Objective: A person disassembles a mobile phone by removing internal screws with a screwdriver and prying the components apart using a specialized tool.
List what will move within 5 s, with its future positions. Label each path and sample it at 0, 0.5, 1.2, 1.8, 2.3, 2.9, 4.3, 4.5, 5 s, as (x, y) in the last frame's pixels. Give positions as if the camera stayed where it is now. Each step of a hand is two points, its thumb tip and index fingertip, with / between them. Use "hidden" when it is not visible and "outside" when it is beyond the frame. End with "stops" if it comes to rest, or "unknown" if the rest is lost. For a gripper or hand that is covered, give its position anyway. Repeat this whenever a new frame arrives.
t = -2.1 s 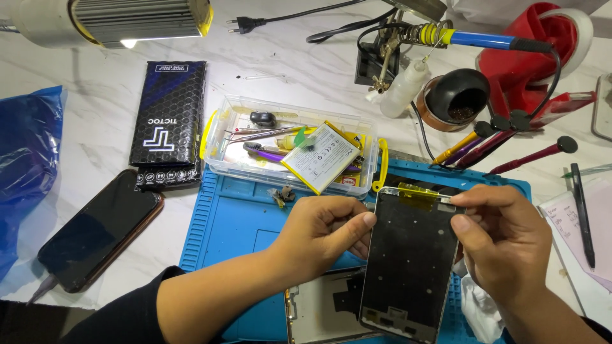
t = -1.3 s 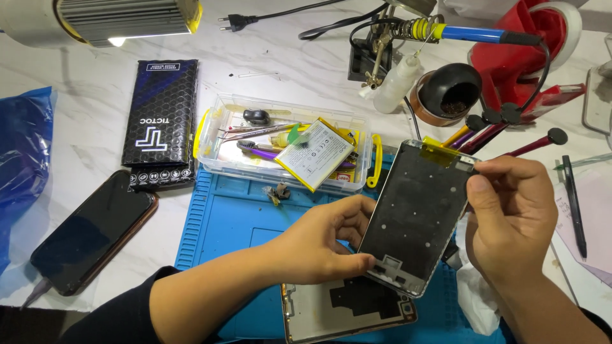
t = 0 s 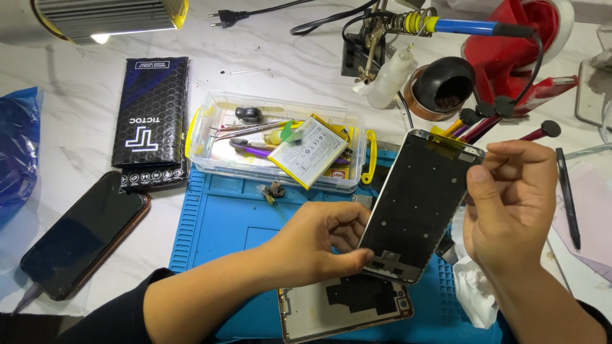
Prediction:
phone display frame with black backing: (419, 206) (371, 255) (339, 303) (339, 315) (318, 301) (320, 298) stops
black-handled pry tool with flat metal blade: (446, 248) (446, 248) (434, 213) (541, 276) (423, 278) (410, 278) (413, 259) (416, 257) (420, 258)
left hand: (374, 259)/(374, 244) (361, 236)/(375, 178) (343, 253)/(335, 237) (349, 302)/(349, 247) (363, 276)/(373, 249) (354, 282)/(378, 260) (352, 277)/(374, 259) (354, 277)/(374, 251) (350, 267)/(368, 245)
right hand: (473, 168)/(495, 152) (422, 211)/(404, 182) (428, 231)/(426, 197) (501, 271)/(485, 246) (402, 289)/(401, 272) (402, 280)/(402, 269) (387, 276)/(417, 250) (394, 273)/(424, 239) (401, 264)/(435, 246)

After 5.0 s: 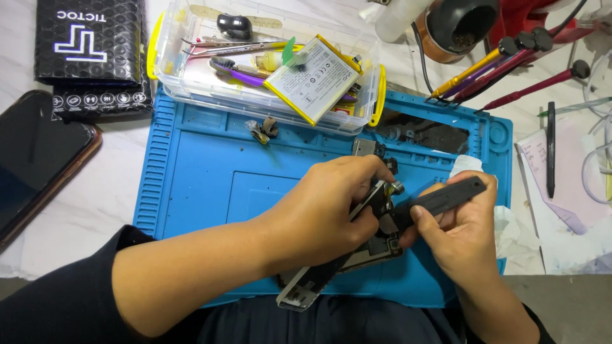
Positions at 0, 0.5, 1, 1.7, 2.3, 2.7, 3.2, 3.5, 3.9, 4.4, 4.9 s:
phone display frame with black backing: (338, 247) (343, 248) (342, 246) (343, 246) (338, 242) (336, 240) (393, 195) (403, 195) (408, 208) (423, 231) (419, 221)
black-handled pry tool with flat metal blade: (435, 203) (431, 204) (441, 206) (424, 210) (425, 218) (400, 232) (479, 238) (460, 283) (437, 263) (436, 279) (415, 298)
left hand: (370, 211)/(390, 187) (372, 211)/(385, 193) (369, 207)/(388, 184) (366, 208)/(390, 181) (365, 204)/(385, 178) (364, 203)/(385, 176) (391, 197)/(413, 176) (395, 208)/(431, 163) (390, 216)/(426, 184) (387, 247)/(464, 228) (385, 239)/(459, 216)
right hand: (414, 209)/(452, 190) (410, 211)/(446, 190) (418, 212)/(458, 196) (396, 222)/(430, 194) (398, 225)/(441, 205) (376, 246)/(406, 218) (453, 233)/(502, 223) (426, 258)/(451, 257) (409, 258)/(416, 257) (414, 264)/(419, 254) (393, 276)/(392, 255)

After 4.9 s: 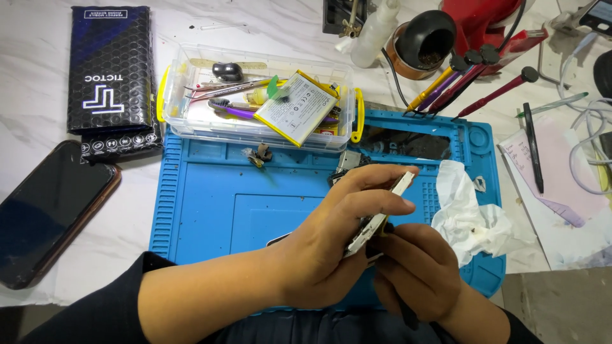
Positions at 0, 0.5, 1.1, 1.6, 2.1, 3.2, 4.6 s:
phone display frame with black backing: (379, 216) (374, 214) (367, 211) (360, 204) (360, 200) (368, 200) (324, 180)
black-handled pry tool with flat metal blade: (400, 291) (401, 285) (407, 279) (392, 277) (385, 274) (418, 208) (447, 216)
left hand: (356, 235)/(404, 207) (360, 227)/(398, 202) (358, 226)/(390, 198) (340, 225)/(380, 192) (337, 222)/(381, 184) (355, 220)/(392, 192) (320, 184)/(319, 108)
right hand: (377, 273)/(377, 255) (377, 264)/(374, 261) (379, 261)/(386, 247) (367, 262)/(370, 246) (362, 260)/(362, 249) (395, 205)/(392, 210) (430, 209)/(414, 194)

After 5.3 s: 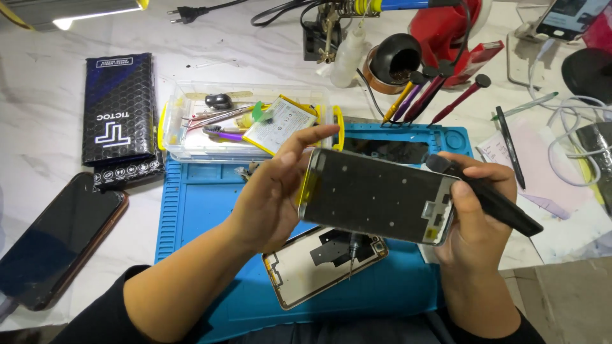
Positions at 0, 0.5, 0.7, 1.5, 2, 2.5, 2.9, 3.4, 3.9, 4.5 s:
phone display frame with black backing: (377, 197) (368, 240) (354, 215) (330, 204) (332, 208) (333, 198) (327, 191) (324, 187) (322, 187) (320, 192)
black-handled pry tool with flat metal blade: (486, 197) (478, 212) (485, 221) (480, 185) (476, 155) (448, 143) (427, 158) (414, 168) (399, 176) (424, 136)
left hand: (300, 160)/(335, 134) (368, 238)/(375, 226) (360, 214)/(365, 198) (330, 186)/(346, 160) (333, 185)/(350, 165) (332, 178)/(352, 164) (327, 173)/(343, 157) (326, 174)/(339, 153) (322, 173)/(338, 160) (330, 173)/(338, 156)
right hand: (454, 184)/(469, 176) (441, 205)/(454, 189) (443, 202)/(469, 189) unknown

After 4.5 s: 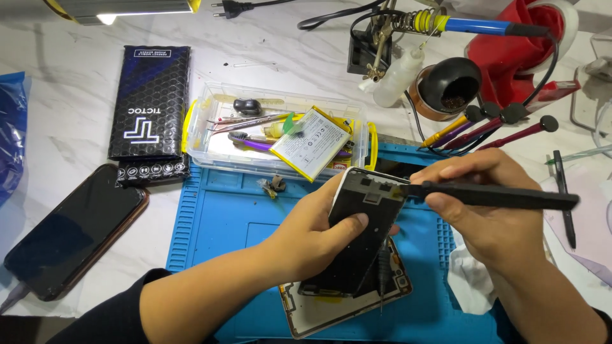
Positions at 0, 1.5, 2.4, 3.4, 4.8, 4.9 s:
phone display frame with black backing: (354, 234) (343, 245) (353, 235) (351, 253) (345, 258) (347, 258)
black-handled pry tool with flat metal blade: (490, 196) (451, 195) (482, 213) (457, 190) (454, 189) (451, 190)
left hand: (369, 217)/(379, 195) (364, 222)/(373, 202) (337, 175)/(392, 198) (358, 195)/(387, 190) (348, 184)/(394, 238) (350, 185)/(394, 238)
right hand: (431, 197)/(445, 176) (402, 214)/(414, 211) (436, 213)/(441, 196) (416, 200)/(447, 176) (408, 210)/(422, 189) (404, 212)/(412, 190)

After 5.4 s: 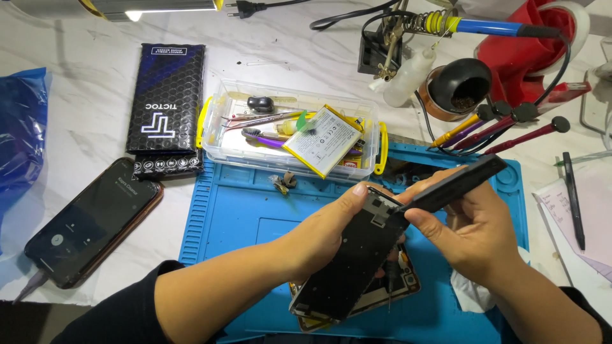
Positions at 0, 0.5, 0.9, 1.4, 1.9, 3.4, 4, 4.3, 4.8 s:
phone display frame with black backing: (349, 254) (348, 255) (366, 245) (372, 236) (376, 241) (381, 244) (354, 213) (351, 211) (349, 210)
black-handled pry tool with flat metal blade: (449, 187) (450, 193) (500, 194) (492, 222) (442, 253) (470, 240) (408, 254) (405, 254) (393, 253)
left hand: (365, 182)/(399, 207) (361, 179)/(397, 208) (343, 172)/(406, 185) (335, 167)/(400, 175) (348, 176)/(403, 182) (346, 182)/(397, 163) (315, 159)/(378, 152) (316, 162)/(378, 153) (319, 163)/(374, 153)
right hand: (408, 214)/(418, 190) (407, 215)/(416, 196) (440, 210)/(466, 190) (465, 217)/(474, 198) (420, 239)/(425, 230) (440, 217)/(447, 208) (377, 262)/(373, 243) (375, 267)/(374, 249) (369, 265)/(369, 246)

